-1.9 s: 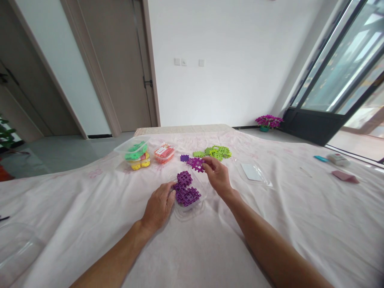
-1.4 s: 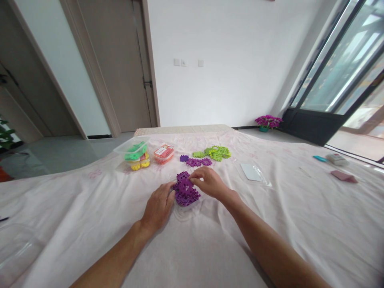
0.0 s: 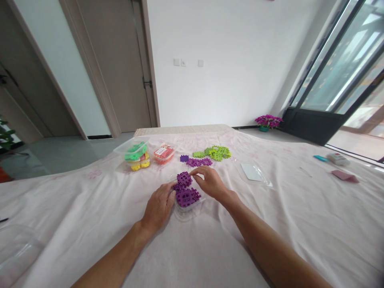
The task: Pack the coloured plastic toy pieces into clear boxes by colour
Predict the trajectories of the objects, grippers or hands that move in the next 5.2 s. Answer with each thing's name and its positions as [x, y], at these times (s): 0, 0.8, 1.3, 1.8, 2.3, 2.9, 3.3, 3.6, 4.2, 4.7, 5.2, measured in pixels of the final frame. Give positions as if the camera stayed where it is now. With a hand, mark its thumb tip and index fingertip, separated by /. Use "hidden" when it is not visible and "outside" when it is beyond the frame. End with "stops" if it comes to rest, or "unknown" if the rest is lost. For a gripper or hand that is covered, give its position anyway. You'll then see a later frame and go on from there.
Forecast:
right hand: [195, 176]/[188, 176] [201, 181]/[198, 183] [202, 180]/[198, 181] [202, 180]/[198, 181] [203, 180]/[198, 181] [203, 180]/[198, 181] [203, 180]/[198, 181] [203, 180]/[198, 181] [203, 180]/[198, 181] [202, 180]/[198, 182] [200, 177]/[194, 177]

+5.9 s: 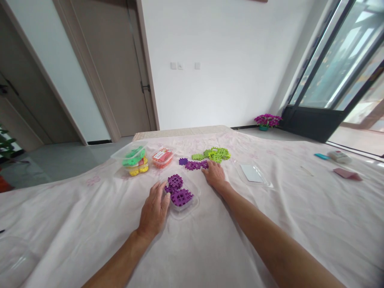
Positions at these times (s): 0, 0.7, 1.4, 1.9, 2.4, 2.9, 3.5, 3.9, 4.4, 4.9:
purple lattice toy piece: [204, 164] [192, 162] [182, 190] [183, 196] stops
purple lattice toy piece: [197, 165] [197, 165] [197, 165] [197, 165] [195, 168] [199, 164] [178, 177] stops
right hand: [204, 169]/[206, 163] [196, 166]/[196, 161] [180, 185]/[177, 184] [198, 173]/[197, 164] [196, 172]/[198, 169] [200, 167]/[202, 162] [182, 180]/[180, 175] [185, 172]/[184, 171] [189, 176]/[188, 169] [194, 171]/[193, 168]

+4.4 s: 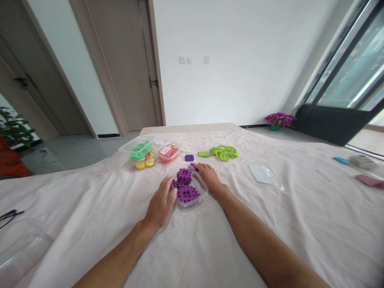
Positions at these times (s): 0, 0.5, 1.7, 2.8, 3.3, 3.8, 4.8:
purple lattice toy piece: [194, 166] [196, 164] [191, 166] [188, 184] [189, 186] stops
right hand: [195, 174]/[194, 166] [200, 168]/[199, 165] [197, 171]/[195, 168] [195, 186]/[189, 179] [195, 182]/[191, 180] [196, 171]/[194, 168] [194, 178]/[192, 179]

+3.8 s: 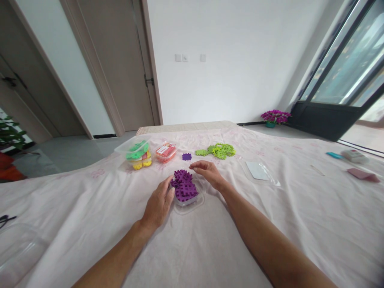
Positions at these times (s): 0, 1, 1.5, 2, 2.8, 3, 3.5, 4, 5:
clear plastic box for purple pieces: [187, 193] [188, 192] [188, 192] [188, 191] [182, 204] stops
solid dark violet square piece: [187, 157] [187, 157] [187, 157] [187, 157] [187, 157] [187, 157] [184, 163] [198, 162] [180, 184]
left hand: [173, 189]/[174, 176] [172, 189]/[173, 176] [172, 189]/[173, 177] [172, 189]/[174, 177] [165, 189]/[170, 184] [165, 188]/[171, 183] [165, 187]/[171, 181] [166, 187]/[171, 181] [168, 188]/[172, 179]
right hand: [194, 170]/[192, 167] [191, 176]/[190, 178] [191, 177]/[190, 175] [190, 180]/[185, 175] [191, 173]/[191, 165] [186, 168]/[186, 157] [185, 166]/[186, 165] [204, 159]/[201, 158] [235, 165]/[239, 157]

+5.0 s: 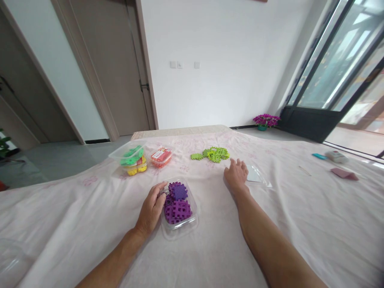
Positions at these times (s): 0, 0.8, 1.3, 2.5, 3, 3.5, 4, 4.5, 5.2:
clear lid with printed label: [256, 174] [257, 175] [231, 158] [172, 195] [172, 194] [172, 196] stops
left hand: [164, 193]/[167, 184] [158, 190]/[156, 179] [158, 190]/[157, 179] [156, 185]/[153, 179] stops
right hand: [229, 168]/[232, 160] [239, 171]/[236, 167] [231, 154]/[228, 151] [183, 182]/[182, 184] [187, 190]/[184, 190] [188, 197]/[182, 193] [191, 201]/[183, 195] [190, 203]/[184, 194] [192, 202]/[185, 198]

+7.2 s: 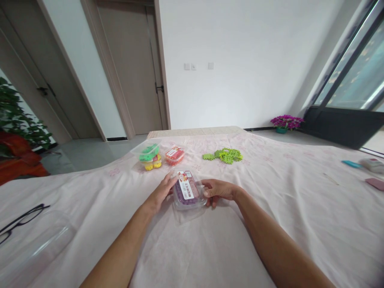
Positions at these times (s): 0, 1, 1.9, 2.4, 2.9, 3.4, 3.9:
clear plastic box for purple pieces: [189, 196] [175, 157] [177, 150] stops
clear lid with printed label: [188, 186] [174, 151] [176, 145] stops
empty clear lidded box: [40, 243] [40, 243] [40, 243] [40, 243] [45, 245] [50, 247] [186, 198]
left hand: [178, 177]/[177, 172] [168, 147]/[165, 145] [174, 155]/[178, 146] [126, 201]/[124, 182] unknown
right hand: [205, 197]/[194, 189] [198, 185]/[195, 181] [197, 186]/[195, 182] [198, 183]/[196, 179] [198, 184]/[196, 181] [199, 185]/[196, 182] [214, 170]/[209, 169]

